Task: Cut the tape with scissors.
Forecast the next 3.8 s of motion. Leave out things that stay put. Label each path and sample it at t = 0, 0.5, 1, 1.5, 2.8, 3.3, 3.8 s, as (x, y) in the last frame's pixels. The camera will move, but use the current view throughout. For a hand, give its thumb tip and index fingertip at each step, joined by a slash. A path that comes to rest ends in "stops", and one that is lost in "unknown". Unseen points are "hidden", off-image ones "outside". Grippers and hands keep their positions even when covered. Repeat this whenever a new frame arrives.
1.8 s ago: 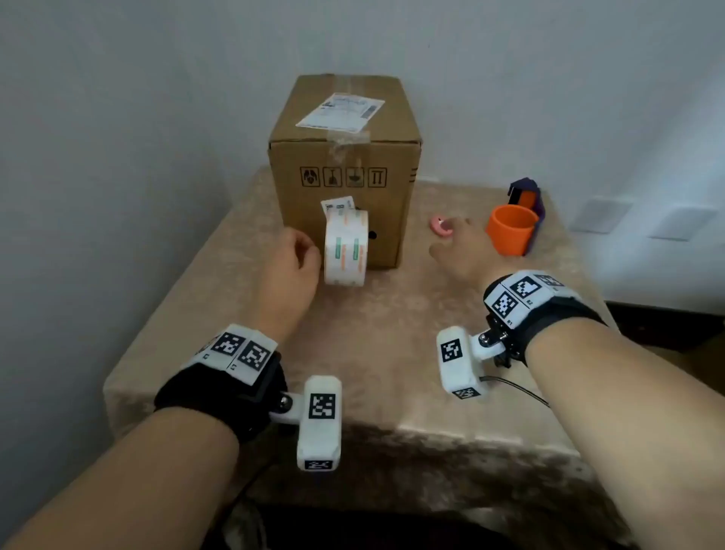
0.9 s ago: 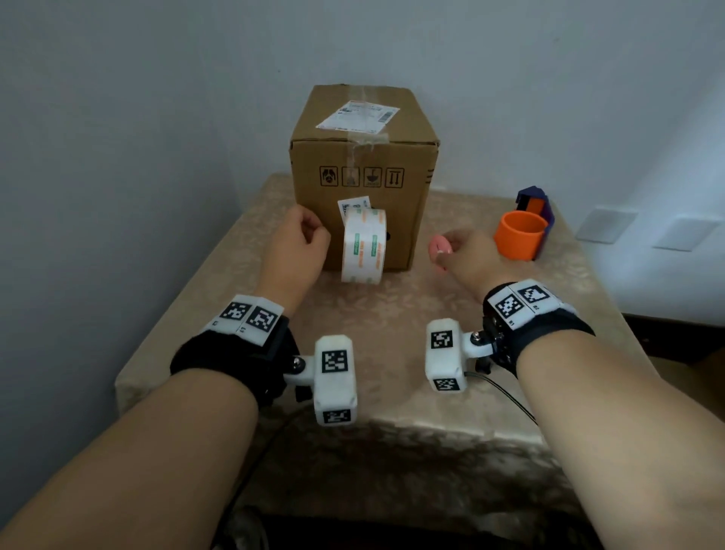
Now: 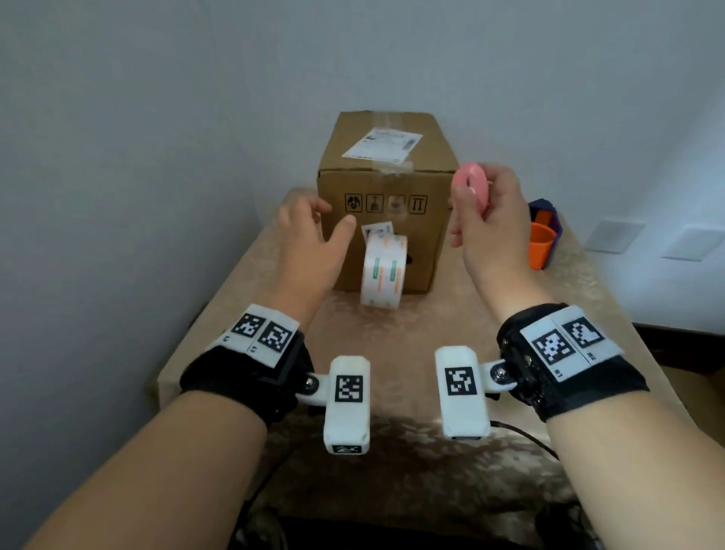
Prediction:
clear tape roll: (384, 271) (387, 272) (387, 273) (386, 271) (382, 274) (382, 275) (392, 306)
small pink cutter: (470, 187) (433, 213) (408, 213) (388, 214) (389, 221) (396, 223) (450, 232)
left hand: (349, 209)/(331, 202) (386, 223)/(392, 230) (379, 224)/(376, 228) (376, 227)/(378, 230) (376, 227)/(377, 236) (375, 232)/(378, 238) (395, 255)/(396, 263)
right hand: (464, 183)/(465, 171) (426, 214)/(419, 201) (402, 213)/(397, 209) (391, 215)/(385, 210) (394, 223)/(392, 220) (403, 225)/(398, 221) (437, 233)/(434, 230)

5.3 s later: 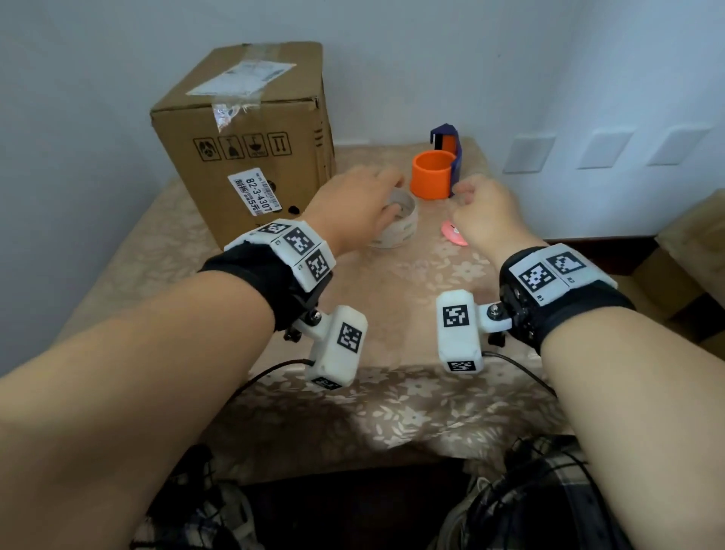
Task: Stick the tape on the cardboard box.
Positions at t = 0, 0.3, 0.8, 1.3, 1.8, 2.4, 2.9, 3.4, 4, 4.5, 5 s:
clear tape roll: (398, 220) (336, 210) stops
left hand: (401, 199)/(401, 178) (327, 167)/(333, 151) (208, 162)/(191, 133) (231, 135)/(222, 127) (244, 140)/(232, 144) (229, 151)/(226, 153) (229, 153)/(240, 166) (227, 150)/(227, 165) (235, 136)/(225, 109) (249, 104)/(226, 110) (269, 177)/(227, 123)
right hand: (444, 205)/(445, 190) (373, 163)/(368, 146) (293, 158)/(285, 138) (296, 153)/(285, 129) (297, 150)/(287, 122) (288, 150)/(247, 97) (221, 99)/(247, 105) (225, 115)/(241, 104) (245, 141)/(254, 103) (264, 168)/(261, 94) (273, 165)/(259, 104)

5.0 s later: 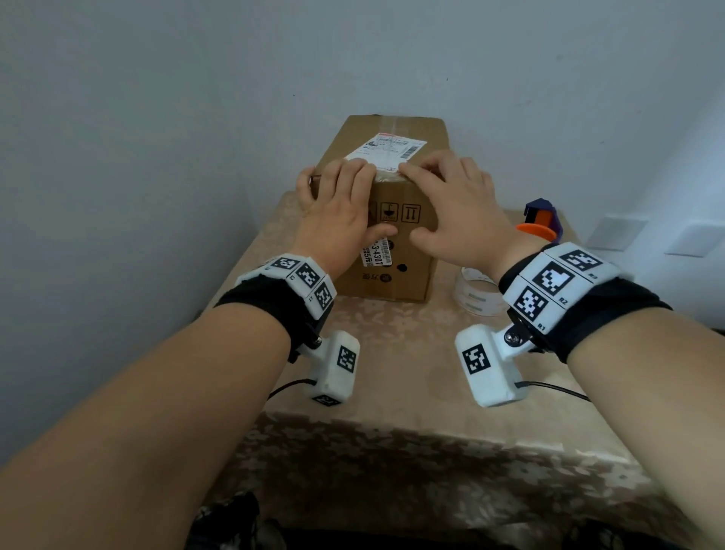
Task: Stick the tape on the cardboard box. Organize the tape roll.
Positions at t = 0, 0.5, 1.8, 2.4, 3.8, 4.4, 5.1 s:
clear tape roll: (479, 293) (479, 293) (479, 293) (479, 293) (479, 293) (516, 282) (451, 279)
brown cardboard box: (385, 208) (385, 208) (385, 208) (388, 201) (330, 184) (313, 186) (313, 186)
left hand: (395, 234)/(366, 181) (364, 172)/(373, 169) (399, 173)/(386, 160) (414, 173)/(415, 152) (324, 158)/(326, 126) (517, 297)/(515, 269) (445, 269)/(455, 267)
right hand: (412, 227)/(404, 170) (379, 178)/(407, 179) (407, 206)/(403, 165) (431, 183)/(414, 165) (414, 171)/(421, 125) (558, 280)/(546, 251) (472, 261)/(469, 257)

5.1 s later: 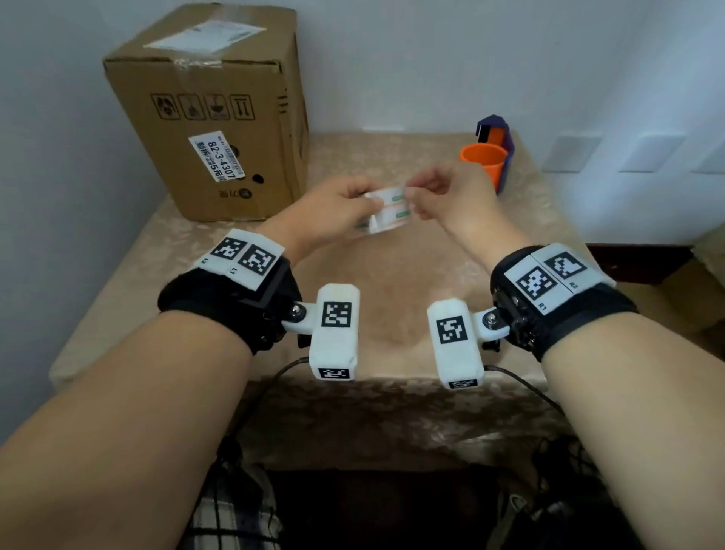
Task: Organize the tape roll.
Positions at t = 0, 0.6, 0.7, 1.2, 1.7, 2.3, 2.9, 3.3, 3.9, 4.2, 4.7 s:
clear tape roll: (383, 211) (384, 211) (388, 209) (386, 199) (389, 200) (387, 215) (393, 204) (366, 206) (375, 212) stops
left hand: (379, 201)/(392, 198) (381, 202)/(393, 174) (385, 197)/(393, 167) (385, 187)/(392, 155) (391, 187)/(398, 155) (388, 198)/(398, 177) (393, 184)/(392, 194) (364, 181)/(358, 192) (380, 195)/(388, 181) (384, 209)/(385, 182) (382, 212)/(392, 182)
right hand: (410, 190)/(408, 186) (405, 196)/(407, 188) (409, 188)/(407, 185) (412, 179)/(412, 170) (419, 171)/(418, 172) (404, 184)/(413, 181) (421, 173)/(418, 174) (395, 170)/(393, 170) (404, 158)/(403, 152) (405, 158)/(403, 155) (413, 153)/(408, 156)

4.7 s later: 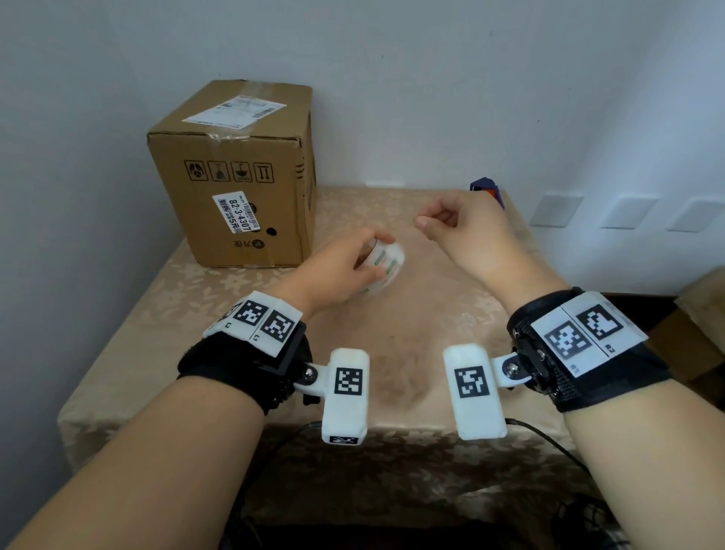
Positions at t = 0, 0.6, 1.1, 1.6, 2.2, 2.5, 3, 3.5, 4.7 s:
clear tape roll: (383, 265) (373, 270) (380, 269) (377, 264) (370, 276) (374, 275) (373, 276) (373, 277) (386, 269)
left hand: (386, 267)/(395, 239) (382, 250)/(384, 250) (389, 253)/(391, 243) (383, 249)/(396, 233) (407, 244)/(413, 250) (397, 246)/(410, 245) (392, 240)/(393, 239) (383, 253)/(389, 249) (395, 259)/(392, 232)
right hand: (414, 217)/(410, 219) (398, 228)/(380, 220) (406, 240)/(404, 223) (400, 238)/(400, 239) (415, 222)/(407, 224) (406, 230)/(397, 225) (392, 248)/(386, 239) (399, 238)/(394, 236) (409, 240)/(405, 232)

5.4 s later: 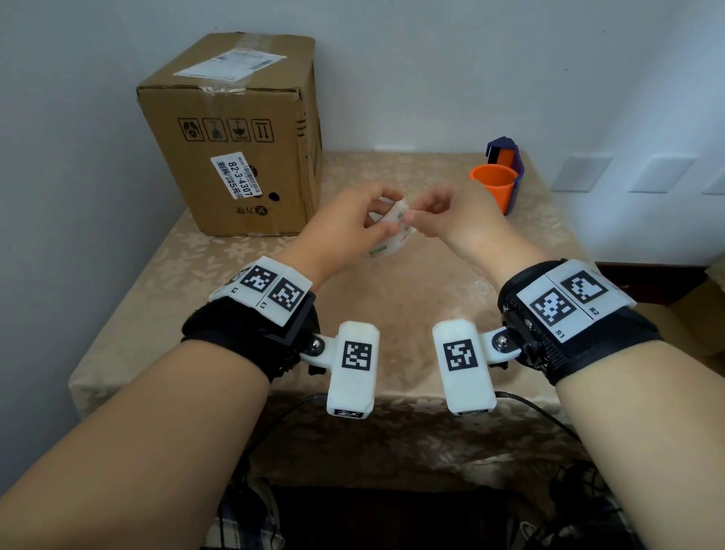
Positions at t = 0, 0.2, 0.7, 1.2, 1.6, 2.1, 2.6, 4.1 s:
clear tape roll: (392, 229) (397, 231) (393, 221) (398, 211) (398, 218) (407, 196) (385, 173) (372, 172)
small pink cutter: (508, 258) (508, 258) (508, 258) (508, 258) (508, 258) (508, 258) (508, 258) (463, 216)
left hand: (400, 221)/(403, 194) (400, 221)/(408, 195) (401, 215)/(394, 212) (402, 212)/(401, 212) (404, 211)/(399, 213) (404, 200)/(410, 198) (378, 179)/(376, 185) (383, 210)/(381, 203)
right hand: (403, 211)/(408, 213) (411, 209)/(411, 203) (408, 195)/(411, 189) (419, 198)/(419, 190) (415, 198)/(413, 193) (458, 179)/(453, 159) (459, 173)/(446, 173) (470, 217)/(465, 220)

